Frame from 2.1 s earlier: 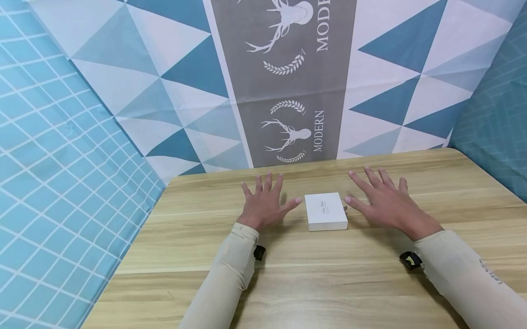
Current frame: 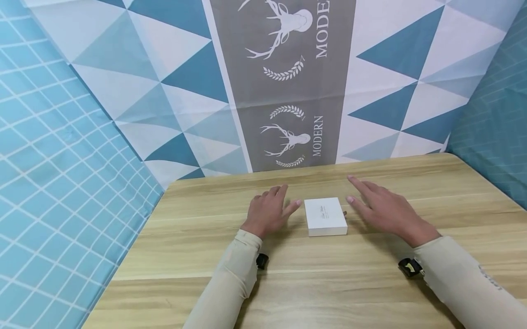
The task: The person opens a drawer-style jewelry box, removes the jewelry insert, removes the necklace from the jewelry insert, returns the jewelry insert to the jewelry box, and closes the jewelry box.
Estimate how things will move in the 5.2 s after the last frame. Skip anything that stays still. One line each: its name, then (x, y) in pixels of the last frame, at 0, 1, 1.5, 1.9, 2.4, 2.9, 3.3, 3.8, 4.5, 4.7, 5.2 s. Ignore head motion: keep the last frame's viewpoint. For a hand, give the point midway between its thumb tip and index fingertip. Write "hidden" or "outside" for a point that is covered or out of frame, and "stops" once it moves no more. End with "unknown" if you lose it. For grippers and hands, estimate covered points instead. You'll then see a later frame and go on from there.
left hand: (289, 194) (291, 196) (292, 201) (293, 205) (296, 207) (298, 207) (299, 208) (302, 211) (304, 214) (305, 215) (306, 219)
right hand: (347, 187) (347, 187) (347, 191) (346, 193) (345, 199) (345, 203) (345, 204) (345, 206) (345, 209) stops

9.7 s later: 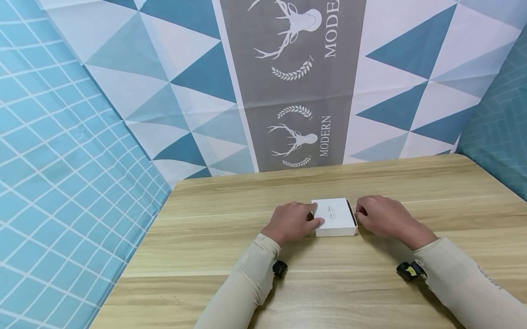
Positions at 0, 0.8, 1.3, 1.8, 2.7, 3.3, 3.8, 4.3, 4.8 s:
right hand: (358, 217) (362, 217) (363, 216) (365, 216) (366, 216) (368, 216) (369, 216) (371, 216) (373, 215)

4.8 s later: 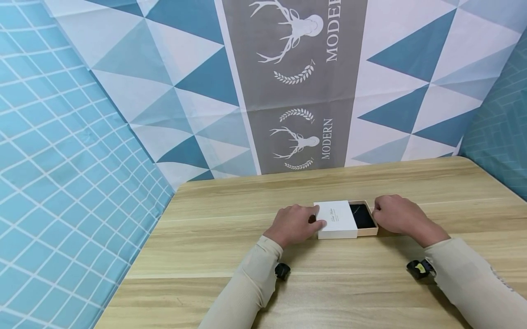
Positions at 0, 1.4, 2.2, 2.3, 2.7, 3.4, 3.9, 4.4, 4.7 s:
right hand: (375, 217) (381, 216) (385, 216) stops

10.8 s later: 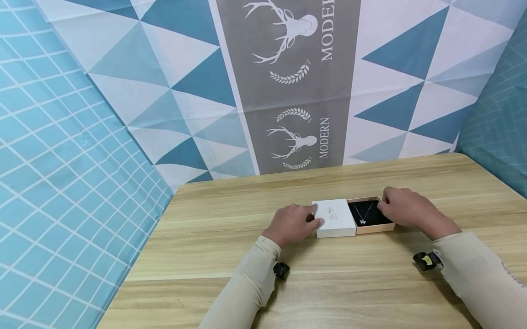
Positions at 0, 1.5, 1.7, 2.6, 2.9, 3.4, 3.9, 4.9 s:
right hand: (380, 207) (377, 210) stops

